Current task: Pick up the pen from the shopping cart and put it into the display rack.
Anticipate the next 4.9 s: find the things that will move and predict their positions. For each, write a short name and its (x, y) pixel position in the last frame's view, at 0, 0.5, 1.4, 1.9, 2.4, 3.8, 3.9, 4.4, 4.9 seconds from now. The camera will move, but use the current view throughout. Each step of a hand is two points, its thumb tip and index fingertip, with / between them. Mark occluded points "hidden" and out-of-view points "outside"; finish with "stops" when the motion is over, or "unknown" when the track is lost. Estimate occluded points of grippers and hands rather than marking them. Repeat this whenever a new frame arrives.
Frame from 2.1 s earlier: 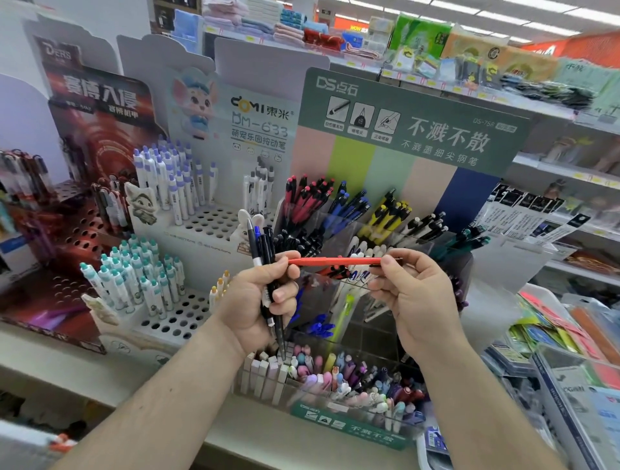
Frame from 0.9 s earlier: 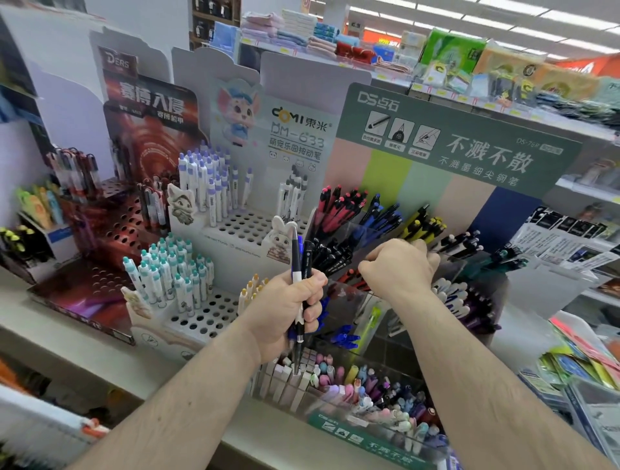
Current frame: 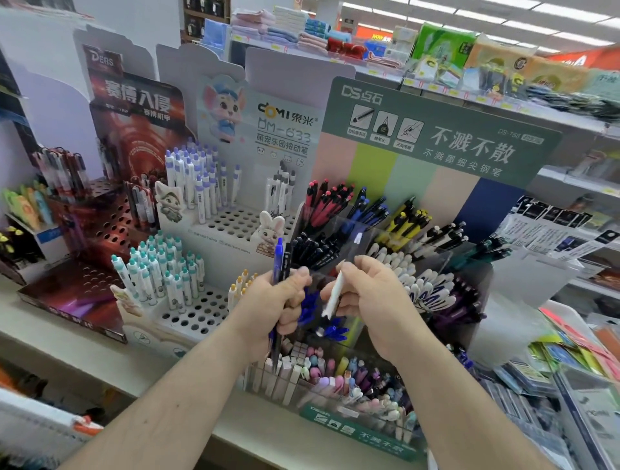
white pen with black grip: (337, 286) (349, 279) (489, 220) hidden hidden hidden hidden hidden hidden
black pen: (285, 289) (295, 293) (375, 273) (369, 270) (367, 274) (363, 215) (339, 216) hidden hidden
slim black pen: hidden hidden hidden hidden hidden (282, 271) (282, 272) (279, 266) (322, 262)
blue and clear pen: (276, 286) (283, 286) (367, 259) (356, 260) (358, 271) (272, 272) (267, 275) (261, 276) (267, 274)
left hand: (310, 270)/(309, 284) (318, 258)/(323, 256) (375, 213)/(384, 244) (377, 237)/(382, 243) (388, 253)/(389, 255) (286, 238)/(306, 246) (284, 247)/(303, 246) (289, 264)/(298, 249) (290, 263)/(303, 260)
right hand: (342, 264)/(332, 270) (372, 286)/(368, 289) (543, 207)/(535, 198) (449, 217)/(440, 214) (441, 217)/(438, 210) (406, 200)/(406, 202) (375, 194)/(375, 195) (320, 222)/(313, 226) (352, 233)/(356, 227)

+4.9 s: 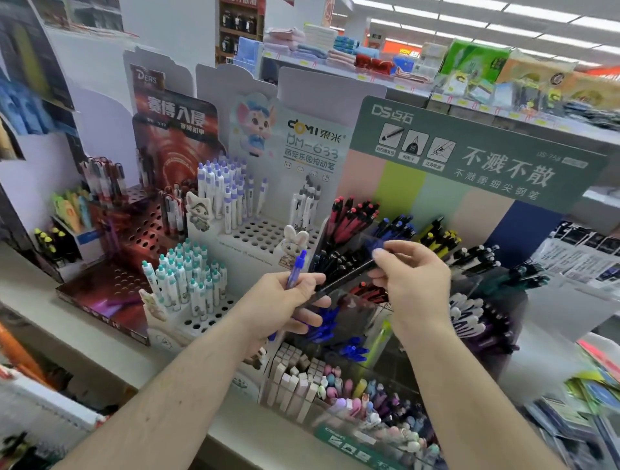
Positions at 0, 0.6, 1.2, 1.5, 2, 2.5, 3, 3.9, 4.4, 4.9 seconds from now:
slim black pen: (345, 280) (373, 259) hidden hidden hidden hidden hidden hidden hidden hidden
blue and clear pen: (289, 289) (284, 285) (280, 292) (281, 292) (340, 297) (348, 310) hidden hidden hidden hidden
left hand: (313, 279)/(325, 277) (312, 260)/(326, 258) (307, 280)/(320, 276) (308, 286)/(320, 282) (311, 293)/(328, 299) (312, 287)/(336, 285) (281, 292)/(300, 288) (273, 349)/(288, 344) outside/(146, 456) outside
right hand: (377, 252)/(381, 247) (429, 261)/(429, 251) (348, 235)/(342, 234) (346, 238)/(336, 237) (376, 277)/(370, 280) (388, 317)/(388, 312) (379, 324)/(373, 325) (269, 332)/(263, 334) (126, 447)/(113, 459) (20, 461)/(18, 451)

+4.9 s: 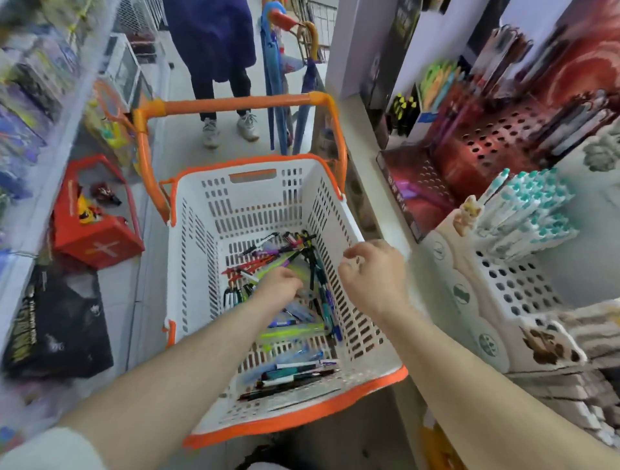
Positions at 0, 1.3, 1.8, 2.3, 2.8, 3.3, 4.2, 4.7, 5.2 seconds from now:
bunch of assorted pens: (294, 247) (315, 252) (322, 254) (321, 254) (308, 250) (293, 243) (295, 236) (312, 234) (326, 262)
left hand: (301, 280)/(301, 276) (323, 248)/(313, 242) (335, 264)/(331, 263) (337, 260)/(333, 262) (312, 255)/(305, 257) (294, 255)/(292, 253) (316, 238)/(308, 231) (337, 248)/(336, 219) (345, 283)/(333, 263)
right hand: (344, 262)/(341, 253) (329, 242)/(349, 223) (345, 236)/(362, 219) (346, 238)/(361, 223) (341, 246)/(356, 230) (337, 244)/(354, 227) (338, 242)/(350, 224) (328, 244)/(315, 235) (311, 259)/(301, 251)

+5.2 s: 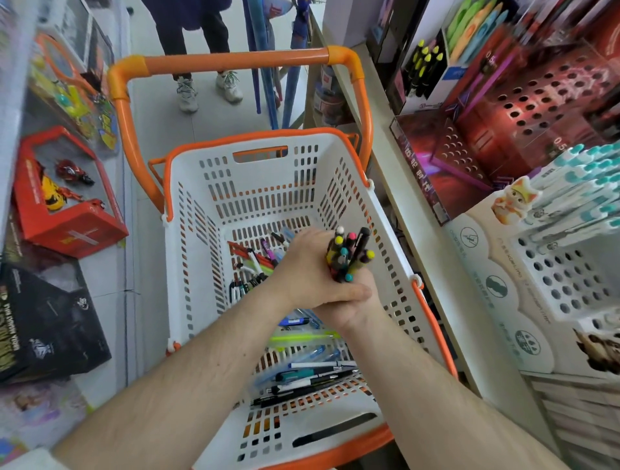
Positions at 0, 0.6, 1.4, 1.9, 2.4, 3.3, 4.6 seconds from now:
bunch of assorted pens: (346, 260) (257, 238) (228, 237) (227, 242) (227, 245) (301, 285) outside
teal pen with black grip: hidden hidden hidden hidden hidden (344, 249) outside
left hand: (375, 291)/(355, 263) (278, 249)/(270, 256) (249, 249)/(241, 243) (248, 251)/(242, 245) (247, 255)/(238, 252) (324, 289)/(332, 283) outside
right hand: (326, 255)/(316, 248) (304, 287)/(298, 301) unknown

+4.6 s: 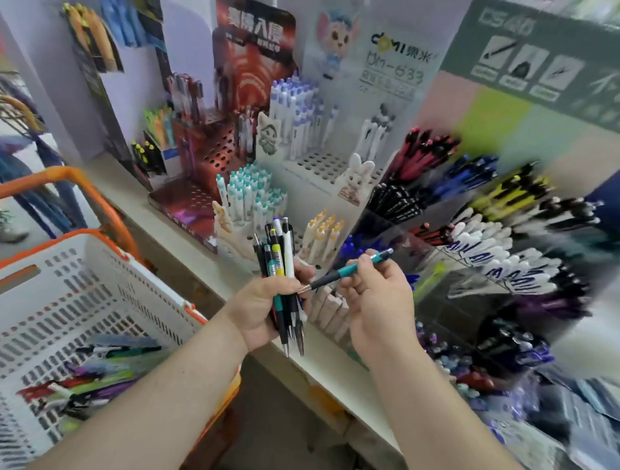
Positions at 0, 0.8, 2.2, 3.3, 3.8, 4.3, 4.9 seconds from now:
bunch of assorted pens: (281, 286) (404, 241) (490, 246) (460, 231) (461, 226) (452, 210) (461, 224)
teal pen with black grip: (347, 270) (465, 247) hidden hidden hidden hidden hidden
white pen with black grip: (289, 266) (405, 225) (514, 229) (526, 234) (583, 213) (571, 186) hidden
white pen with dark tip: hidden hidden (505, 216) (475, 205) (476, 200) (465, 186) (489, 198)
left hand: (307, 298)/(311, 274) (439, 243)/(415, 225) (526, 260)/(531, 247) (508, 227)/(490, 225) (508, 216)/(495, 221) (491, 204)/(483, 199) (502, 237)/(503, 223)
right hand: (361, 257)/(357, 252) (494, 254)/(494, 250) (615, 189)/outside (560, 233)/(562, 238) outside (607, 167)/(606, 156) (574, 181)/(568, 173)

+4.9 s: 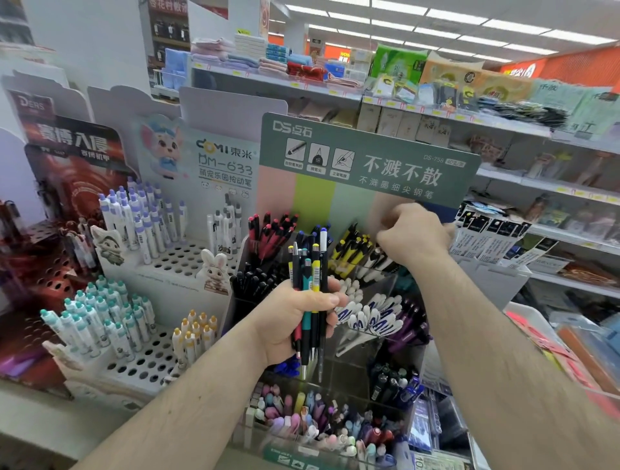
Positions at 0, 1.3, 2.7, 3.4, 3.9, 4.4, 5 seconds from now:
bunch of assorted pens: (309, 300) (291, 309) (306, 320) (311, 342) (274, 333) (240, 329) (191, 325)
white pen with dark tip: (324, 271) (344, 316) (394, 282) hidden hidden hidden hidden
black pen with silver tip: hidden hidden (325, 333) (324, 336) (353, 302) (316, 295) (298, 243)
left hand: (341, 305)/(342, 289) (317, 285)/(323, 286) (334, 302)/(330, 298) (349, 336)/(352, 333) (303, 309)/(297, 317) (280, 306)/(267, 306) (216, 294)/(215, 296)
right hand: (387, 235)/(383, 228) (346, 318)/(329, 303) (394, 269)/(405, 268) (326, 295)/(328, 309) (398, 267)/(384, 264) (360, 281)/(368, 272) (337, 227)/(338, 220)

